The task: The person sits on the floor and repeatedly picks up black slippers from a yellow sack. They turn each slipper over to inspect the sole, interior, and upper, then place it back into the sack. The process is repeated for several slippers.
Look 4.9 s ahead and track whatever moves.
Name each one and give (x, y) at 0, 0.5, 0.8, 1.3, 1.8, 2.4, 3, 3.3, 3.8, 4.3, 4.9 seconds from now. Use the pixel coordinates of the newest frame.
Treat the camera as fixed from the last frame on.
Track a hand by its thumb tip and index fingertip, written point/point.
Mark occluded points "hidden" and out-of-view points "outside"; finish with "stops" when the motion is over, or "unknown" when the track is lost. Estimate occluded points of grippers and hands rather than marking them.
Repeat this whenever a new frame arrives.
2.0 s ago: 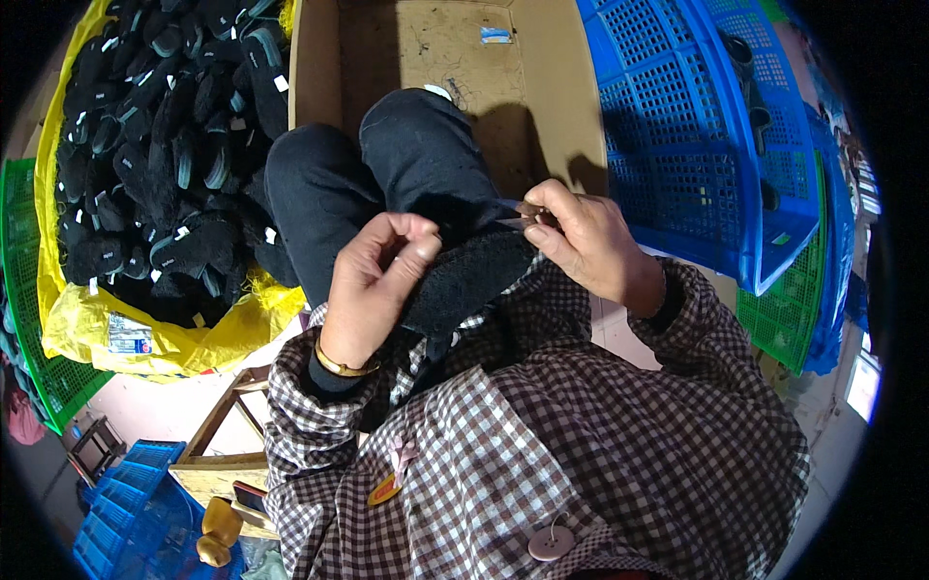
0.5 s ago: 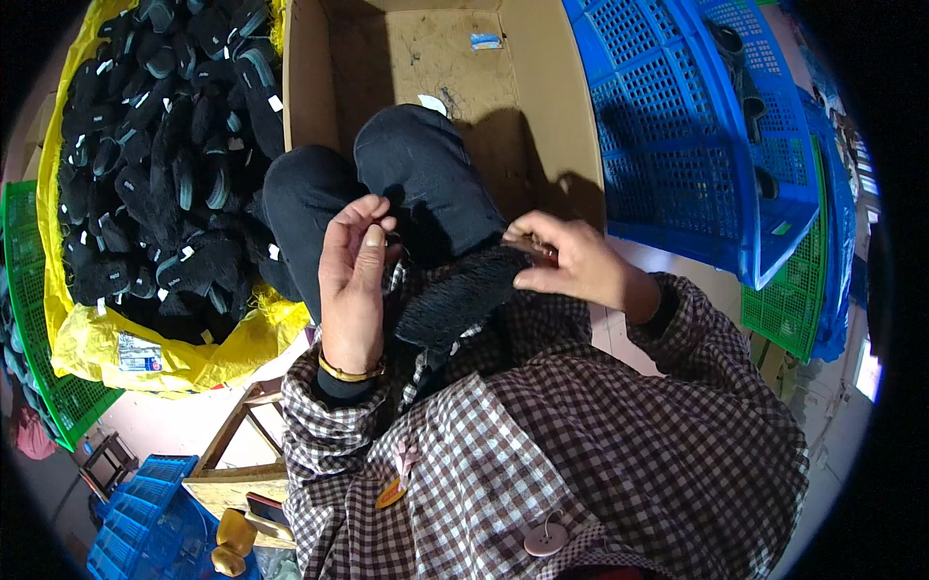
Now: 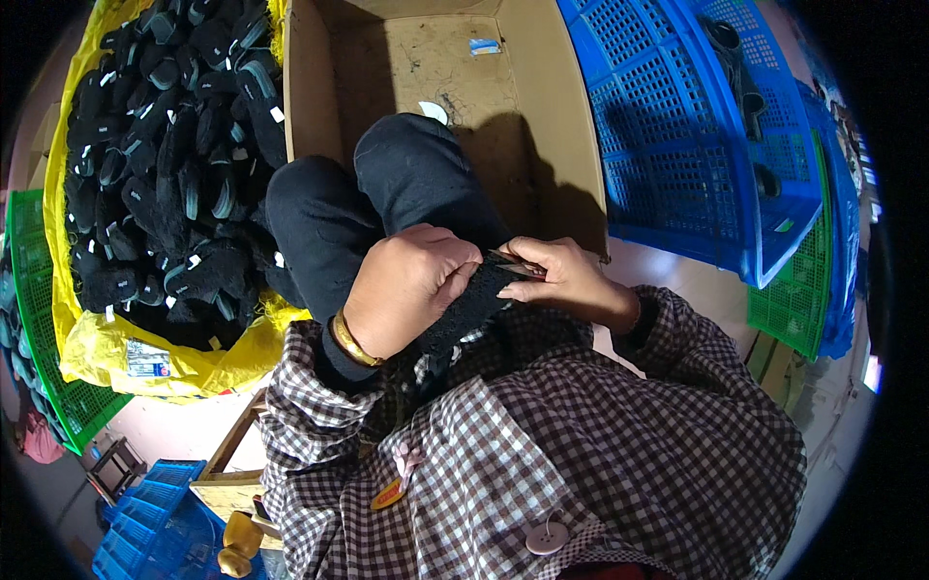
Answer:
black fleece slipper with green plaid upper: (464, 302) (464, 301) (460, 305) (460, 305) (461, 299) (363, 251) (358, 248) (363, 253) (377, 265) (365, 262) (374, 259)
small thread snips: (517, 264) (508, 249) (506, 259) (500, 262) (516, 210) (479, 144) (491, 115) (452, 188) (400, 178) (389, 205) (374, 202)
left hand: (467, 269)/(469, 260) (449, 248)/(448, 247) (441, 249)/(441, 246) (439, 249)/(441, 242) (437, 248)/(436, 240) (331, 252)/(353, 226) (343, 255)/(401, 242) (350, 248)/(425, 247) (377, 256)/(426, 260) (358, 247)/(428, 244) (364, 263)/(431, 249)
right hand: (501, 296)/(497, 261) (509, 265)/(513, 247) (513, 272)/(530, 261) (502, 275)/(526, 262) (513, 230)/(524, 234) (461, 168)/(438, 188) (443, 132)/(457, 133) (393, 233)/(418, 160) (364, 218)/(382, 217) (377, 234)/(406, 193) (360, 222)/(405, 201)

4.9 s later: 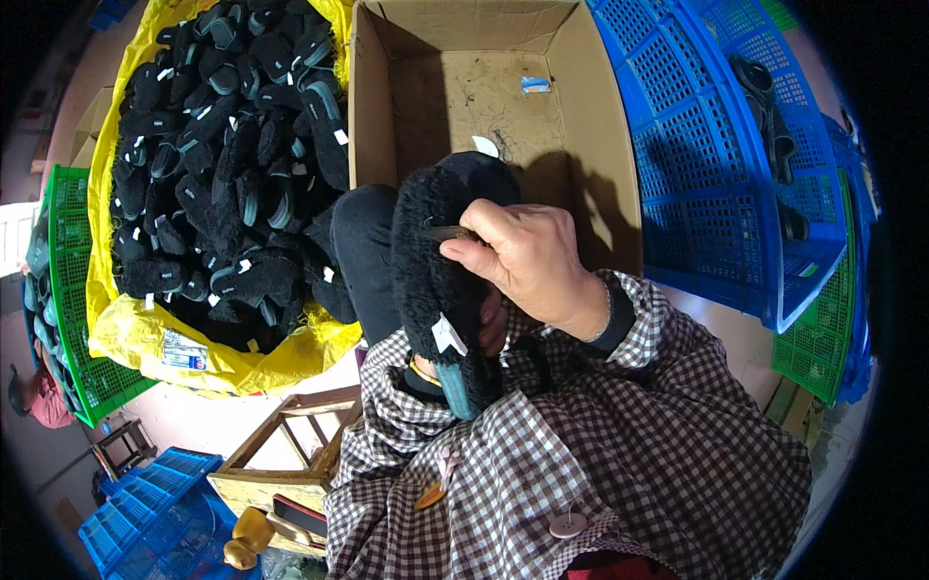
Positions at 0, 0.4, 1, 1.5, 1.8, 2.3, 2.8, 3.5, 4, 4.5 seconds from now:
black fleece slipper with green plaid upper: (438, 283) (443, 281) (535, 248) (515, 212) (515, 233) (490, 262) (508, 271) (469, 268) (449, 294) (442, 282)
small thread snips: (454, 233) (484, 214) (596, 184) (579, 225) (569, 247) (518, 289) (555, 280) (496, 246) (475, 238) (464, 221)
left hand: (429, 285)/(491, 279) (428, 262)/(471, 246) (503, 197)/(483, 200) (486, 203)/(481, 210) (481, 215)/(479, 220) (477, 236)/(475, 239) (489, 239)/(486, 237) (449, 284)/(433, 266) (443, 353)/(417, 294) (443, 338)/(416, 305)
right hand: (442, 250)/(481, 235) (455, 239)/(478, 186) (563, 217)/(569, 189) (536, 228)/(567, 189) (527, 272)/(555, 228) (502, 301)/(513, 261) (517, 313)/(543, 249) (467, 284)/(479, 247) (444, 277)/(440, 254) (431, 264)/(439, 252)

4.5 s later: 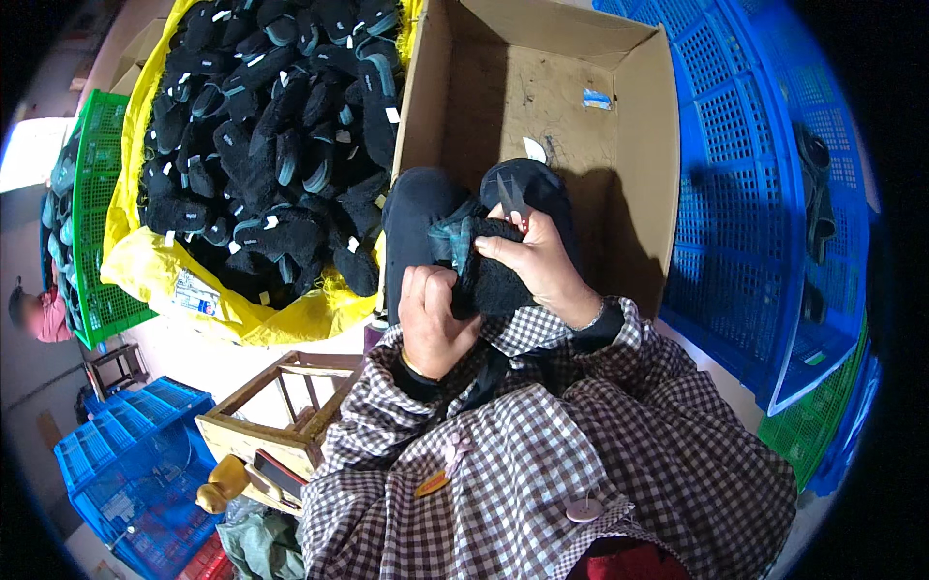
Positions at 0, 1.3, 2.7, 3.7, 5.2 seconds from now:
black fleece slipper with green plaid upper: (482, 261) (484, 265) (454, 280) (508, 326) (500, 304)
small thread snips: (514, 207) (519, 224) (487, 273) hidden hidden
left hand: (471, 316)/(455, 278) (480, 314)/(453, 301) (458, 321)/(434, 296) (481, 368)/(497, 297) (458, 318)/(476, 279)
right hand: (475, 242)/(485, 232) (495, 286)/(487, 245) (473, 304)/(477, 261) (517, 361)/(509, 277) (522, 317)/(520, 272)

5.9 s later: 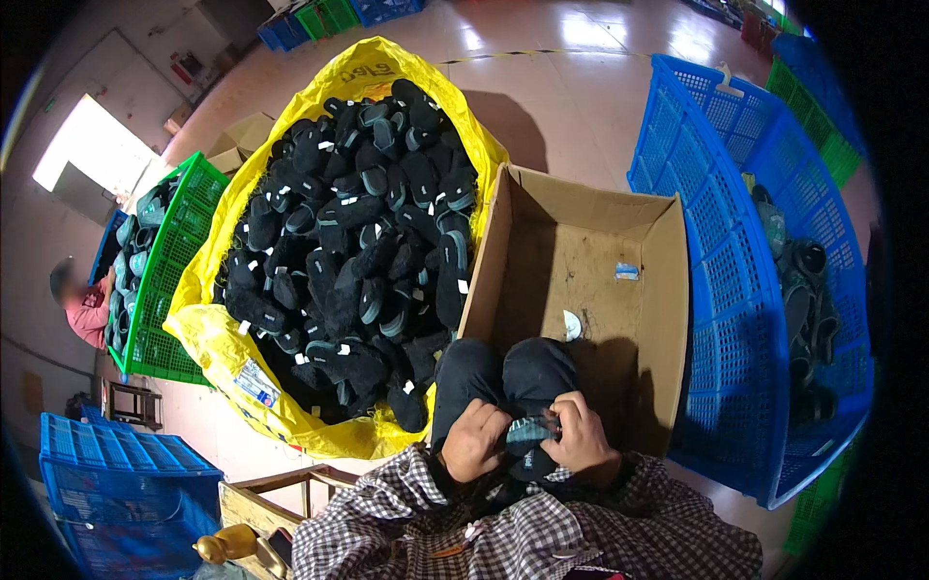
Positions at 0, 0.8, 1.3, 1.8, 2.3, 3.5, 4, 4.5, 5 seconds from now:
black fleece slipper with green plaid upper: (530, 438) (536, 371) (528, 395) (536, 422) (527, 422) (527, 411) (544, 415) stops
small thread snips: (549, 420) (568, 343) (561, 413) (578, 386) (570, 376) (571, 370) stops
left hand: (496, 452)/(510, 421) (514, 376)/(510, 363) (510, 384)/(502, 355) (498, 437)/(508, 424) (523, 460)/(545, 434) (545, 429)/(558, 404) (562, 419)/(580, 396) (558, 421)/(575, 396) (524, 459)/(542, 435)
right hand: (542, 441)/(554, 412) (544, 355)/(557, 350) (530, 429)/(552, 407) (556, 389)/(566, 390) (566, 384)/(563, 390) (563, 377)/(564, 378) (579, 368)/(576, 373) (576, 366)/(578, 366) (557, 378)/(564, 372)

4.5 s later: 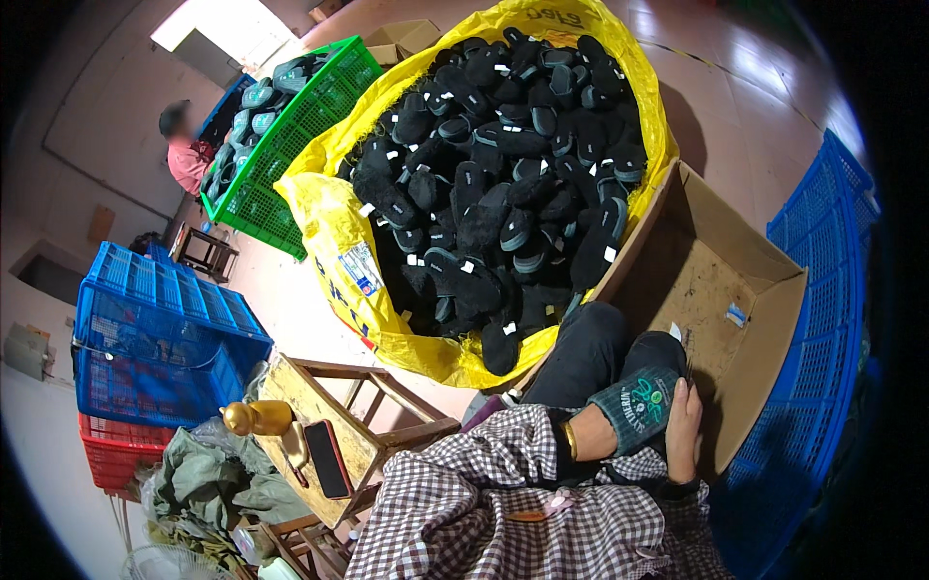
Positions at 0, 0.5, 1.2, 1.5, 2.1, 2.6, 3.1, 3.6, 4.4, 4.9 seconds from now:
black fleece slipper with green plaid upper: (636, 407) (631, 409) (651, 392) (640, 392) (639, 395) hidden hidden hidden hidden hidden
small thread snips: (680, 384) (680, 386) (732, 388) (728, 388) (720, 393) (739, 411) (713, 405) (711, 363) (668, 439) (685, 418)
black fleece slipper with green trim and white tag: (534, 246) (534, 246) (534, 246) (534, 246) (534, 246) (534, 246) (532, 248) (616, 346) (628, 438) (625, 452)
left hand: (649, 424)/(671, 407) (597, 447)/(624, 431) (600, 394)/(601, 356) (582, 378)/(592, 356) (566, 349)/(588, 355) (509, 278)/(507, 277) (519, 263)/(526, 264) (544, 389)/(541, 358) (620, 442)/(637, 417) (631, 426)/(627, 422)
right hand: (682, 380)/(678, 381) (662, 383)/(667, 381) (724, 384)/(707, 390) (720, 384)/(702, 395) (710, 412)/(706, 399) (741, 410)/(727, 402) (707, 398)/(688, 404) (718, 356)/(682, 366) (642, 455)/(647, 430) (682, 426)/(670, 424)

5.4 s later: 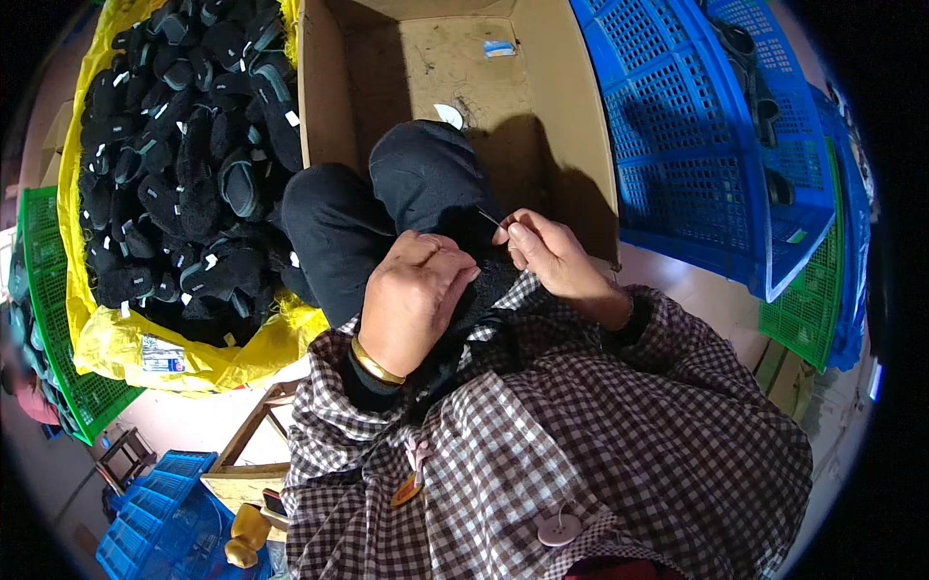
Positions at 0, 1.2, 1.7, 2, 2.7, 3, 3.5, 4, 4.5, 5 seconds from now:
small thread snips: (498, 223) (508, 256) (464, 167) (375, 201) (458, 92) (566, 119) (561, 219) (489, 281) (454, 247) (416, 203)
black fleece slipper with green trim and white tag: (479, 290) (456, 295) (347, 276) (367, 282) (426, 214) (481, 187) (485, 206) (446, 234) (402, 235) (375, 245)
left hand: (472, 276)/(467, 259) (456, 303)/(410, 211) (291, 238)/(349, 208) (323, 226)/(381, 199) (383, 161)/(399, 148) (364, 132)/(371, 119) (468, 213)/(468, 204) (443, 212)/(436, 206) (391, 255)/(375, 248) (403, 288)/(372, 249)
right hand: (507, 229)/(499, 243) (486, 291)/(493, 253) (437, 199)/(440, 198) (361, 228)/(375, 192) (414, 129)/(462, 128) (523, 154)/(520, 131) (522, 260)/(546, 190) (476, 294)/(486, 229) (427, 288)/(432, 236) (396, 250)/(380, 223)

